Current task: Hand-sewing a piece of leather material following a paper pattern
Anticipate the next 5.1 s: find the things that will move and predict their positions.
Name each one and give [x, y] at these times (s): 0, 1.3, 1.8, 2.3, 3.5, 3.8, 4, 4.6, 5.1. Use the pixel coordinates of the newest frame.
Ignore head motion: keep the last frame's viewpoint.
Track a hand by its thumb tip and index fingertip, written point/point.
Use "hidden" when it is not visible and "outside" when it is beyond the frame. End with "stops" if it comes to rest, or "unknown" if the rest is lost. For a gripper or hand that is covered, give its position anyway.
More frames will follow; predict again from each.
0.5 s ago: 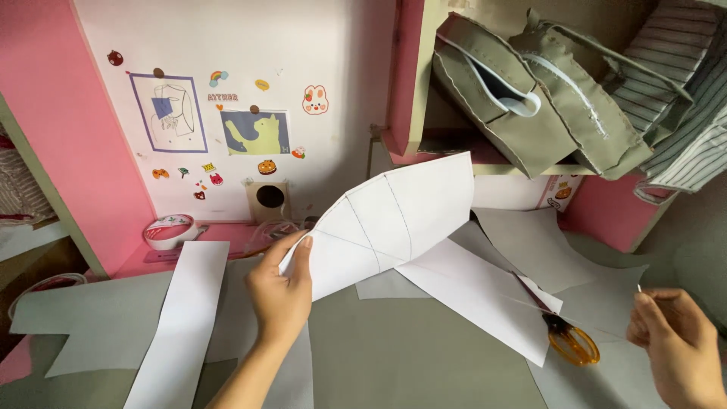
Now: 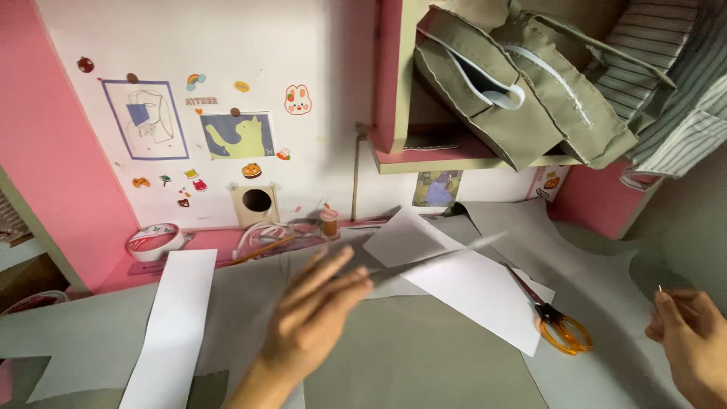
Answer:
sewing needle with thread: [660, 290] [421, 275] [419, 278] [430, 272] [393, 309] [390, 309] [390, 309] [396, 311] [395, 305]
left hand: [348, 290]/[367, 285] [392, 317]/[392, 308] [426, 348]/[393, 350] [415, 368]/[397, 377] [381, 309]/[381, 304] [380, 308]/[382, 301] [381, 309]/[383, 302] [388, 316]/[396, 311] [380, 312]/[390, 307]
right hand: [665, 292]/[662, 302] [431, 289]/[427, 285] [433, 291]/[428, 283] [439, 284]/[440, 278] [396, 312]/[397, 331] [394, 311]/[392, 330] [395, 311]/[391, 330] [401, 310]/[396, 331] [402, 302]/[393, 327]

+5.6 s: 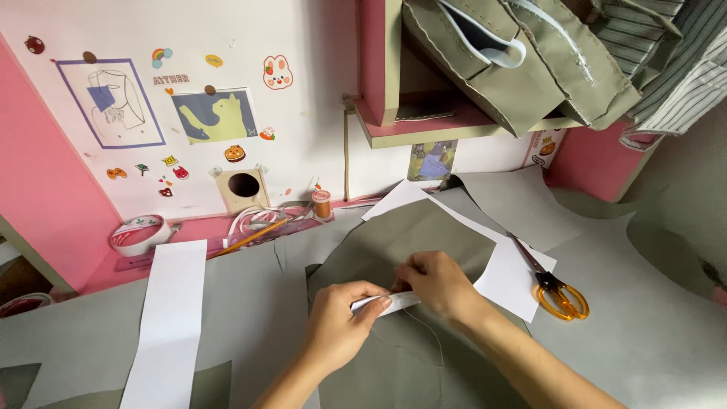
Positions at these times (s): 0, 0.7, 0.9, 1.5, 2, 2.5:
olive leather piece with white paper pattern attached: [403, 248] [410, 263] stops
sewing needle with thread: [511, 254] [653, 215] [687, 231] outside [651, 232] [419, 290]
left hand: [386, 299]/[391, 302] [390, 315]/[392, 322] [390, 317]/[393, 321] [395, 317]/[394, 326] [406, 346]/[412, 343] [403, 358]/[413, 340]
right hand: [398, 269]/[397, 288] [654, 212]/[653, 229] [689, 228]/[680, 241] outside [663, 234]/[663, 215] [424, 292]/[414, 299]

